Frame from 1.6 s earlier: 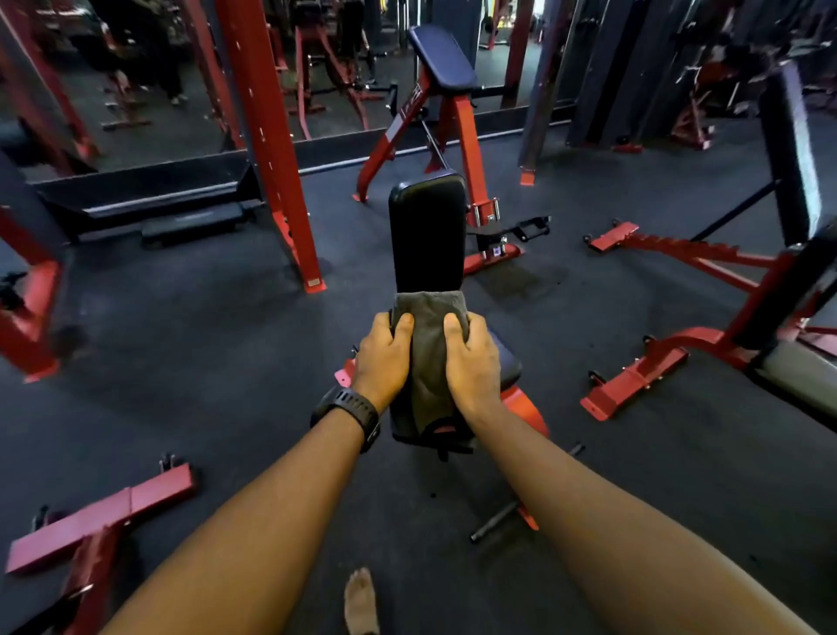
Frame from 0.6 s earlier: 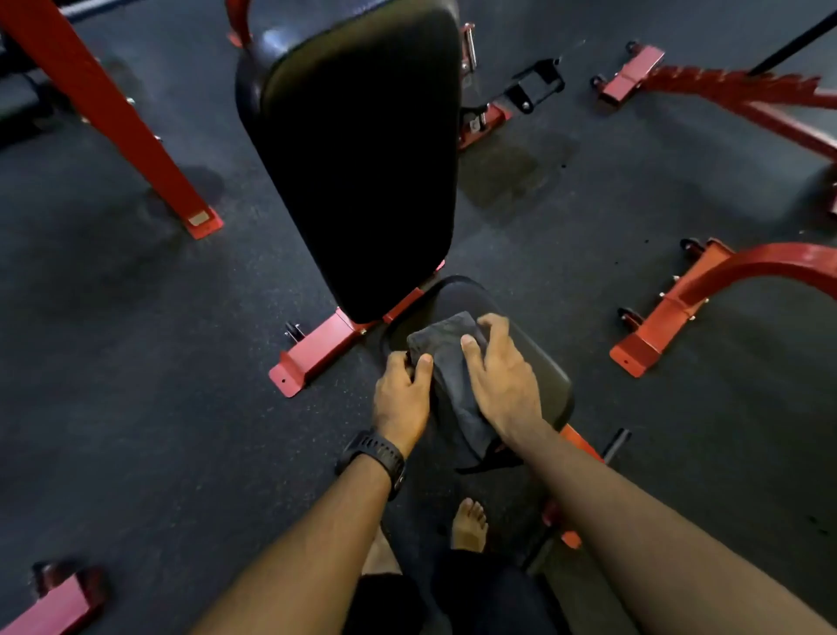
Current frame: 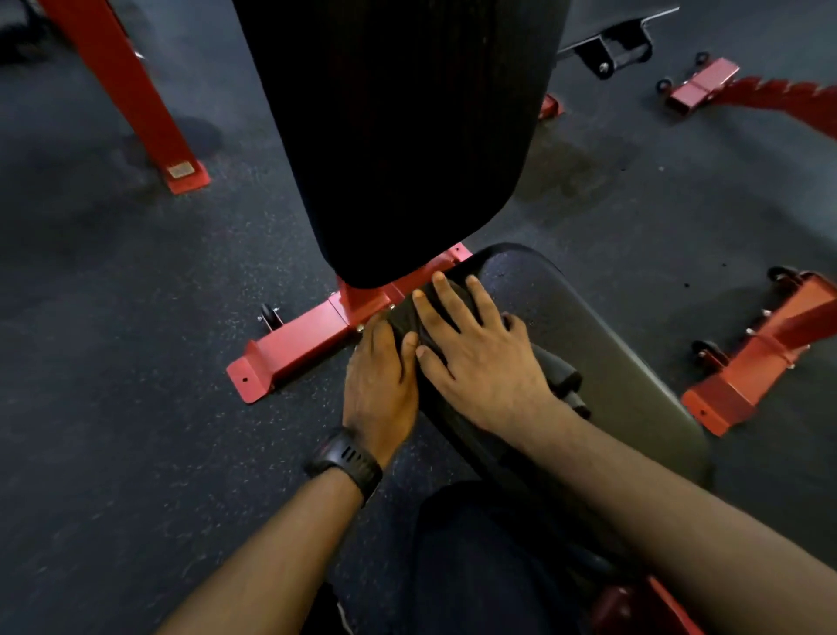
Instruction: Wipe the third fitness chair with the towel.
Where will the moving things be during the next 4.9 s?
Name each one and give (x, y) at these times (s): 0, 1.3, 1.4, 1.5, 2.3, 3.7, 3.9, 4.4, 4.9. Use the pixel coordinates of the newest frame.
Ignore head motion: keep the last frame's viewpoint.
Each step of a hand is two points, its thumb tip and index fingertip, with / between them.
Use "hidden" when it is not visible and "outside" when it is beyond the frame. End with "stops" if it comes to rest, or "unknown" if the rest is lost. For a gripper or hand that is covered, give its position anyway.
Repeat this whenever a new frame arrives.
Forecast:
dark gray folded towel: (477, 343) (507, 365) (481, 342) (493, 302) (519, 361) (568, 457) (535, 384) (566, 403) (573, 392)
left hand: (412, 332)/(406, 316) (470, 398)/(405, 304) (470, 396)/(413, 303) (467, 400)/(400, 306) (464, 394)/(399, 310) (459, 421)/(407, 333) (450, 420)/(405, 335) (452, 401)/(404, 330) (458, 394)/(407, 326)
right hand: (423, 344)/(425, 291) (488, 390)/(439, 347) (448, 352)/(406, 312) (471, 306)/(438, 261) (481, 366)/(449, 323) (518, 478)/(488, 419) (495, 383)/(469, 331) (522, 399)/(500, 345) (539, 395)/(518, 343)

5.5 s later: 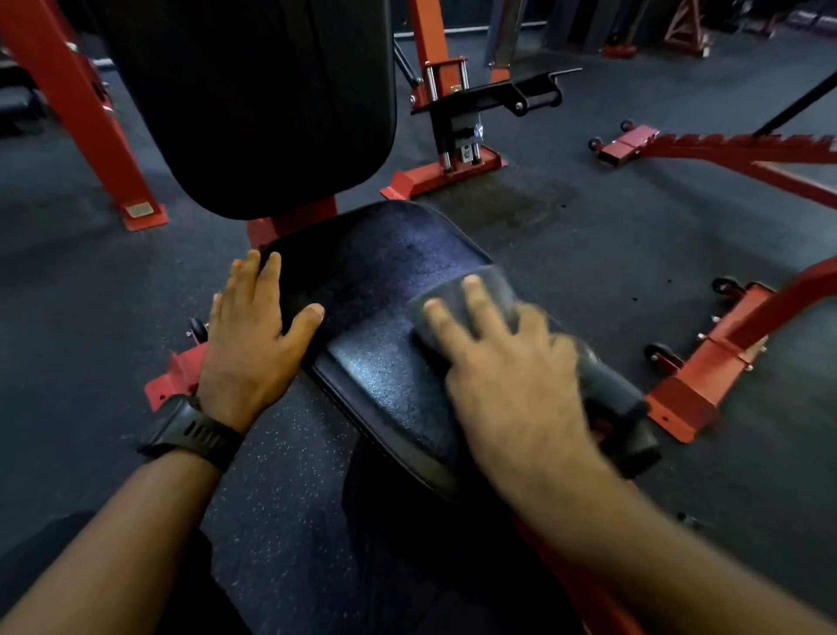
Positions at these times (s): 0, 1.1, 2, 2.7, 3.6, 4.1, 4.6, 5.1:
dark gray folded towel: (523, 360) (428, 257) (383, 236) (337, 152) outside outside outside outside
left hand: (313, 308)/(272, 253) (317, 308)/(279, 249) (316, 302)/(276, 242) (253, 208)/(191, 115) unknown
right hand: (449, 371)/(430, 293) (377, 259)/(344, 214) (342, 235)/(306, 194) (320, 146)/(310, 72) outside outside outside outside

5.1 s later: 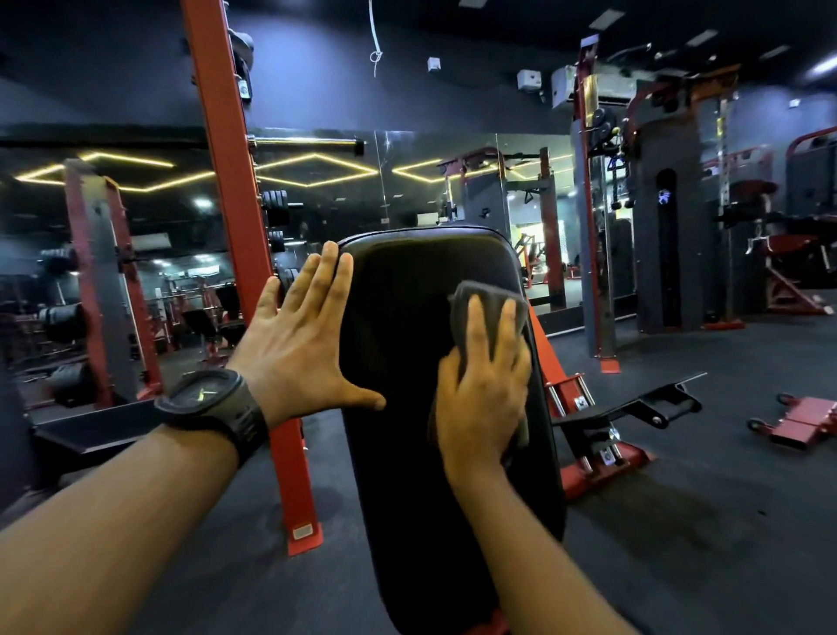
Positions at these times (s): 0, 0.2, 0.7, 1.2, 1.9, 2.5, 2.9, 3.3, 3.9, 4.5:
dark gray folded towel: (487, 347) (414, 349) (408, 370) (391, 285) (485, 390) (477, 451) (526, 424) (528, 386) (473, 486) (397, 406)
left hand: (392, 404)/(345, 248) (379, 437)/(352, 266) (380, 428)/(343, 267) (380, 432)/(323, 268) (408, 462)/(338, 308) (400, 488)/(346, 328) (406, 504)/(354, 345) (406, 510)/(355, 350) (403, 519)/(354, 355) (387, 469)/(328, 326)
right hand: (447, 349)/(473, 295) (372, 364)/(360, 311) (361, 384)/(351, 333) (352, 289)/(335, 236) (450, 388)/(471, 337) (440, 452)/(462, 399) (496, 423)/(529, 375) (512, 384)/(537, 336) (444, 489)/(457, 437) (354, 406)/(342, 361)

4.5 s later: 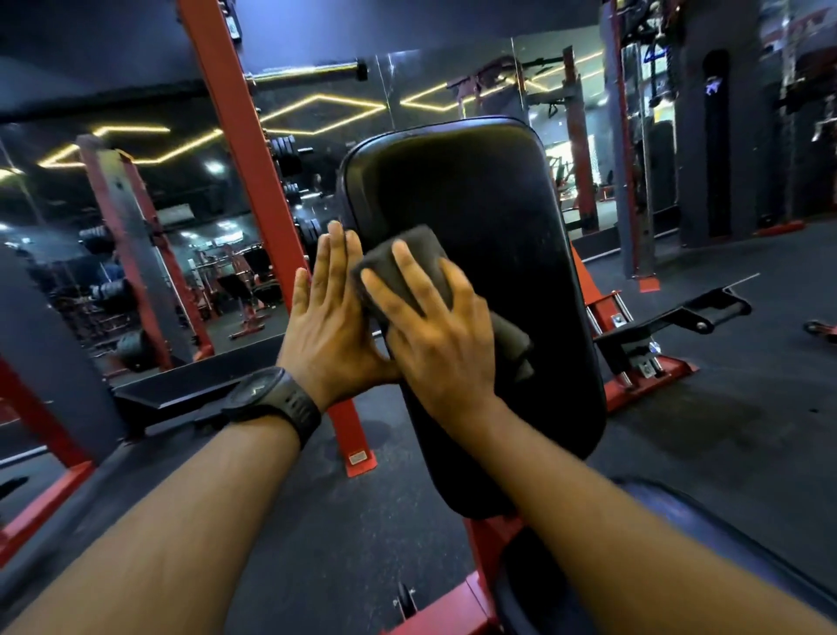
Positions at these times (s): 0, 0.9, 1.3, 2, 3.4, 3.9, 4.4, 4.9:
dark gray folded towel: (432, 301) (453, 364) (470, 399) (523, 399) (548, 382) (567, 379) (599, 365) (604, 403)
left hand: (429, 364)/(354, 234) (450, 388)/(378, 261) (460, 415)/(386, 280) (461, 448)/(398, 308) (452, 447)/(404, 317) (478, 435)/(428, 315) (476, 432)/(432, 317) (482, 429)/(431, 315)
right hand: (390, 305)/(373, 263) (415, 382)/(403, 339) (438, 406)/(439, 363) (505, 411)/(513, 365) (531, 388)/(549, 340) (547, 375)/(581, 332) (582, 362)/(622, 325) (585, 394)/(628, 362)

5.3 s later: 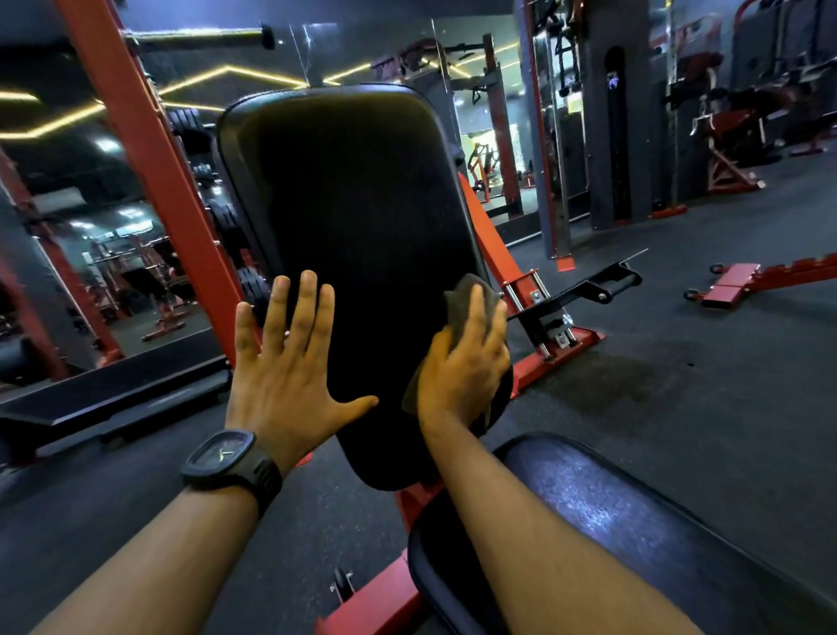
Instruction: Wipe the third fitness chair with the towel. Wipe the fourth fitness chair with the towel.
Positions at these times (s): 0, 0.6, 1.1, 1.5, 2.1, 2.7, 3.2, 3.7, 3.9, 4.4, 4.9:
dark gray folded towel: (464, 330) (374, 227) outside outside hidden hidden hidden hidden hidden hidden hidden
left hand: (372, 401)/(317, 288) (300, 257)/(262, 197) outside outside unknown
right hand: (446, 330)/(477, 287) (350, 239)/(378, 174) outside outside unknown

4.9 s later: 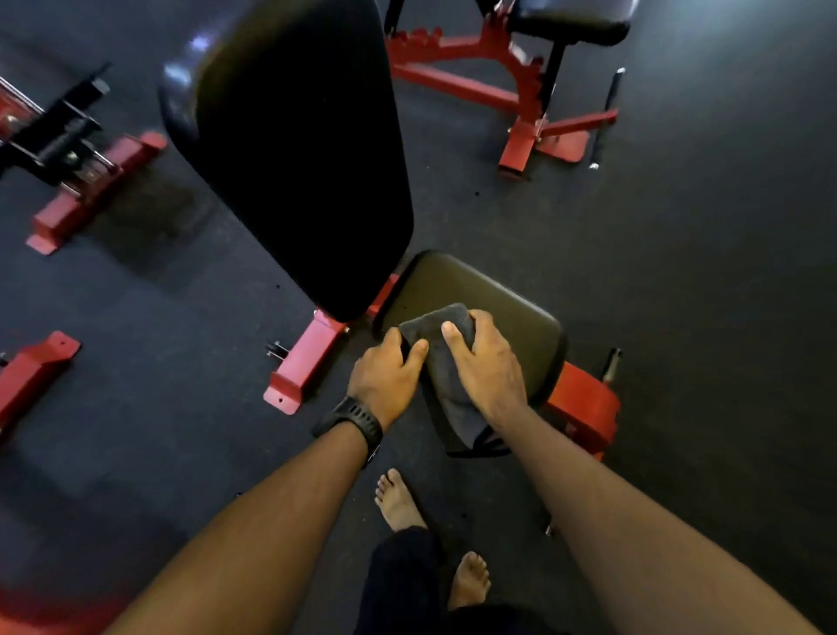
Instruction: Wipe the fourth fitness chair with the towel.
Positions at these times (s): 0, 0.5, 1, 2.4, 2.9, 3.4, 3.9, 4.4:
dark gray folded towel: (447, 373) (434, 347) (423, 324) (429, 343) (428, 341) (440, 339) (446, 343) (454, 349)
left hand: (423, 340)/(410, 347) (393, 329)/(389, 329) (417, 356)/(385, 304) (421, 370)/(377, 313) (424, 364)/(386, 309) (436, 358)/(389, 305) (436, 358)/(393, 306) (441, 363)/(399, 309)
right hand: (449, 321)/(461, 316) (403, 349)/(409, 317) (403, 325)/(404, 291) (399, 361)/(392, 317) (399, 355)/(393, 314) (411, 352)/(407, 308) (414, 355)/(413, 313) (420, 360)/(419, 317)

